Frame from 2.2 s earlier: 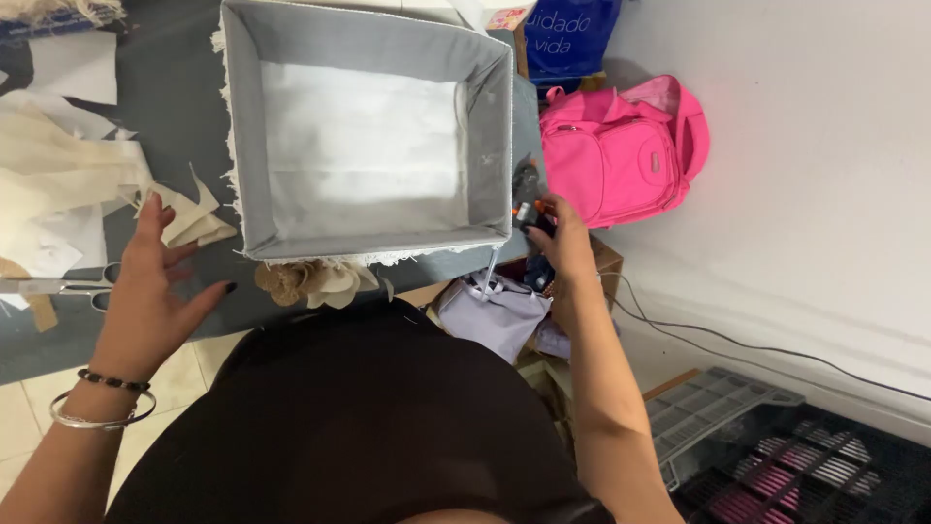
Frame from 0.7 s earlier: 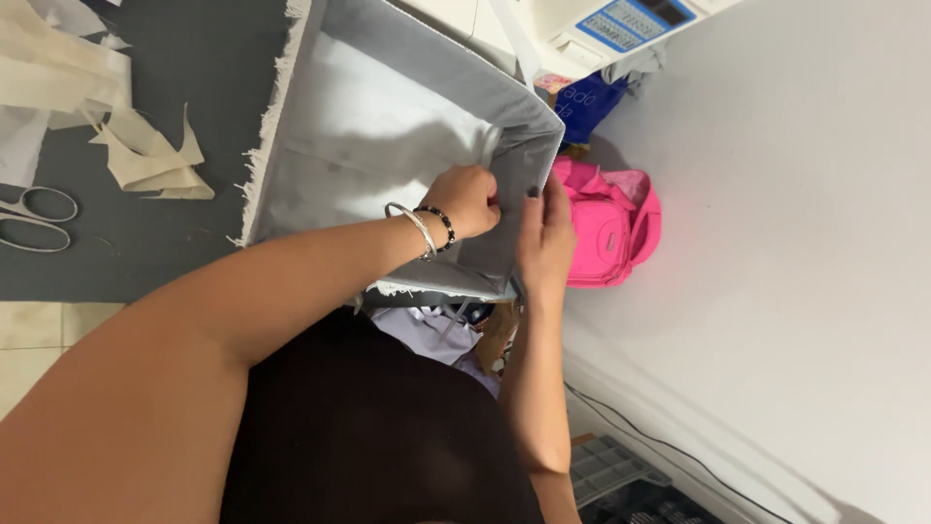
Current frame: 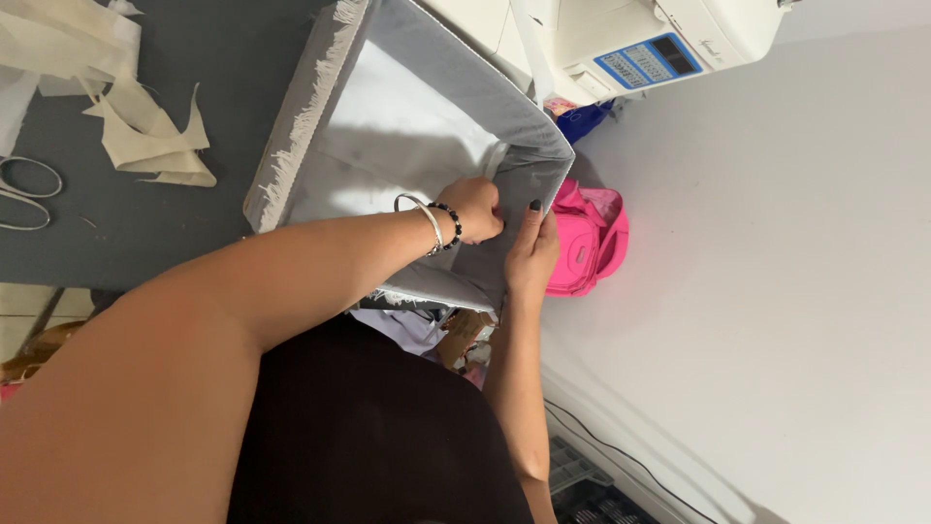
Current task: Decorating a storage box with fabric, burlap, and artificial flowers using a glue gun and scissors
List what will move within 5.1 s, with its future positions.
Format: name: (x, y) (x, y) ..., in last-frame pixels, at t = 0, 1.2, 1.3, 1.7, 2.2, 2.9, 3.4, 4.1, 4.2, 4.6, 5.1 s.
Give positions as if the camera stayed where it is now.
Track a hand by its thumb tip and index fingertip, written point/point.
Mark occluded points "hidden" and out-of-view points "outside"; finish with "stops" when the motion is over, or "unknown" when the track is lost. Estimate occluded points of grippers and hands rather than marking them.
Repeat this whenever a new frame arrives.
left hand: (503, 223)/(490, 227) (505, 218)/(489, 225) (505, 217)/(489, 223) (505, 222)/(494, 221) (502, 228)/(488, 245) (494, 219)/(475, 227) (462, 158)/(409, 183) (514, 154)/(523, 158) (512, 159)/(518, 157) (519, 161)/(522, 156) (500, 161)/(512, 158)
right hand: (537, 210)/(530, 205) (539, 210)/(528, 211) (540, 210)/(529, 212) (539, 209)/(530, 209) (507, 214)/(516, 219) (507, 222)/(520, 220) (501, 207)/(516, 210) (552, 154)/(542, 166) stops

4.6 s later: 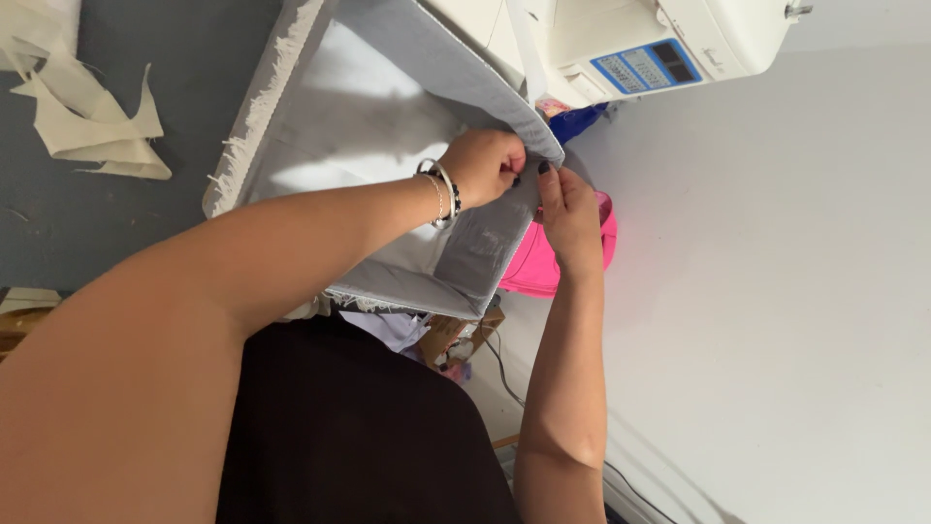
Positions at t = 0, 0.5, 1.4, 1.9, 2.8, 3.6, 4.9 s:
left hand: (514, 175)/(518, 169) (494, 174)/(506, 171) (479, 181)/(481, 185) (483, 161)/(489, 162) (505, 168)/(500, 169) (523, 171)/(513, 171) (517, 161)/(512, 163)

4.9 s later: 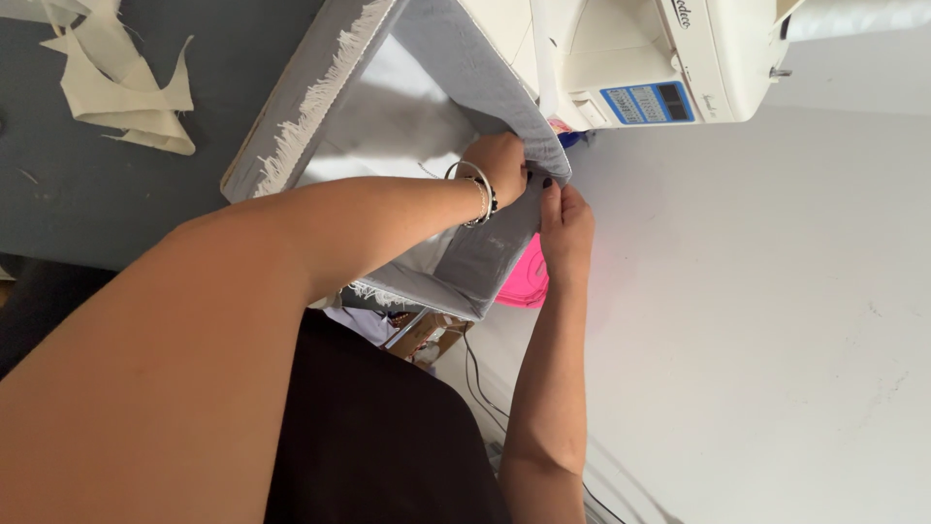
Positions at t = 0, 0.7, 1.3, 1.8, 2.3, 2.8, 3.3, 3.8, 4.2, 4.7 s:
grey fabric-covered storage box with flower: (400, 153) (415, 135) (410, 145) (404, 140) (409, 147) (430, 133) (428, 165) (447, 176) (447, 176) (456, 172)
jagged cream fabric scrap: (128, 90) (128, 90) (128, 90) (128, 90) (128, 90) (128, 90) (128, 90) (128, 90) (128, 90) (189, 167)
left hand: (521, 169)/(515, 171) (531, 183)/(520, 187) (521, 174)/(505, 180) (502, 164)/(495, 162) (518, 176)/(507, 172) (489, 139)/(483, 143) (493, 146)/(412, 179) (192, 185)/(182, 168) (222, 237)/(276, 236) (167, 247)/(220, 204)
right hand: (553, 184)/(542, 203) (550, 171)/(545, 198) (546, 188)/(525, 195) (552, 187)/(533, 197) (551, 191)/(535, 200) (556, 186)/(544, 182) (549, 196)/(536, 210) (600, 333)/(611, 297) (424, 329)/(447, 340) (455, 290)/(466, 279)

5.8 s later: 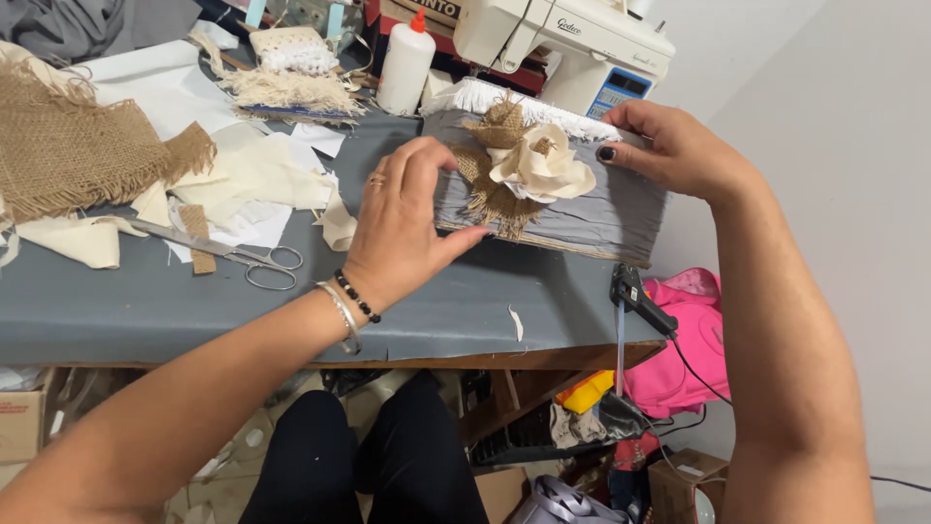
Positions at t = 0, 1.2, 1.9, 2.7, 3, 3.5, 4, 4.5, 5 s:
grey fabric-covered storage box with flower: (541, 175) (539, 181) (521, 165) (520, 163) (515, 160) stops
large burlap piece: (80, 153) (80, 153) (80, 153) (80, 153) (80, 153) (80, 153) (80, 153) (80, 153) (43, 127)
left hand: (481, 236)/(453, 166) (451, 278)/(424, 52) (467, 178)/outside (502, 168)/(499, 103) (471, 143)/(480, 47) (159, 164)/(159, 154) (152, 206)/(156, 191) (193, 226)/(187, 223) (206, 191)/(197, 152)
right hand: (599, 156)/(603, 140) (614, 141)/(589, 117) (584, 74)/(565, 56) (519, 151)/(519, 101) (517, 144)/(521, 96) (468, 324)/(478, 310) (338, 242)/(291, 217) (272, 213)/(255, 210) (280, 178)/(271, 176)

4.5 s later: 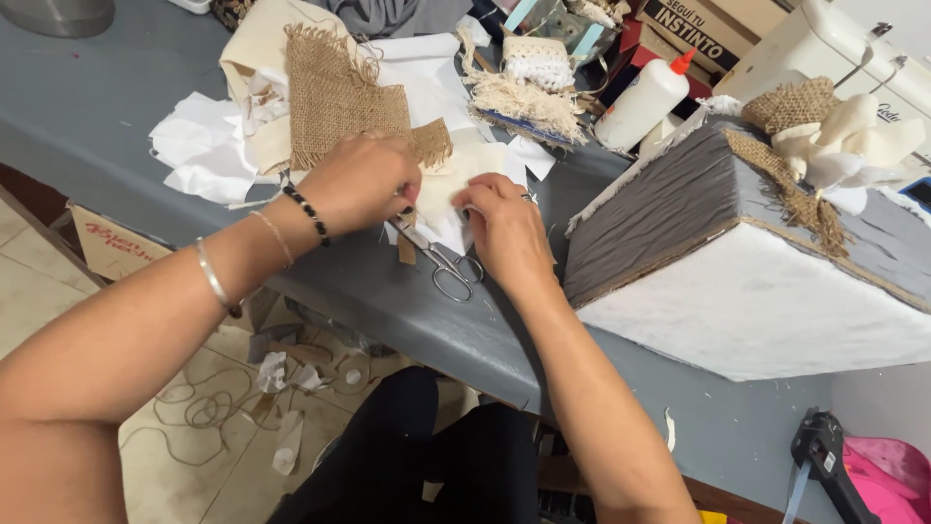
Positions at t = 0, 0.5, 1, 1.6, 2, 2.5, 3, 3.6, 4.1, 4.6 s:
large burlap piece: (346, 105) (341, 90) (335, 91) (319, 76) (321, 71) (338, 116) stops
thin cream fabric piece: (458, 172) (458, 172) (475, 176) (477, 182) (463, 182) (480, 180) (424, 98) (469, 80) stops
small white fabric scrap: hidden hidden hidden hidden hidden hidden hidden hidden (508, 145) (542, 204)
left hand: (405, 203)/(403, 199) (427, 175)/(433, 139) (408, 168)/(419, 123) (403, 140)/(410, 60) (399, 124)/(405, 49) (464, 215)/(499, 128) (388, 83)/(388, 86) (462, 210)/(483, 203) (513, 136)/(517, 129) (510, 231)/(529, 236)
right hand: (471, 215)/(459, 207) (493, 186)/(486, 182) (475, 200)/(493, 165) (529, 182)/(527, 166) (535, 182)/(543, 158) (502, 188)/(498, 173) (464, 225)/(459, 219) (529, 204)/(509, 199) (562, 182)/(526, 170) (549, 205)/(556, 201)

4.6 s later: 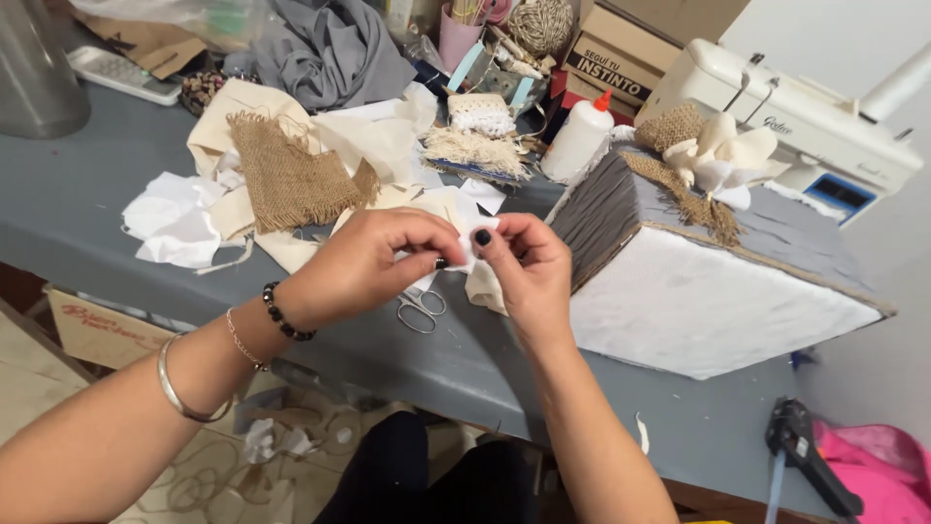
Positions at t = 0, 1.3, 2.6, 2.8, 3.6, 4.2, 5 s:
metal scissors: (410, 301) (527, 365) (670, 471) (668, 481) (514, 469) (511, 458) (501, 422)
white fabric square: (483, 195) (483, 195) (538, 441) (537, 449) (535, 387) (529, 371) (496, 361)
left hand: (440, 259)/(457, 261) (347, 193)/(393, 194) (519, 438)/(535, 448) (519, 460)/(537, 448) (503, 414)/(529, 365) (491, 403)/(521, 349) (475, 394)/(499, 333)
right hand: (479, 233)/(485, 229) (513, 419)/(534, 412) (557, 467)/(566, 467) (559, 476)/(569, 477) outside/(490, 521) (496, 522)/outside (486, 487)/(491, 503)

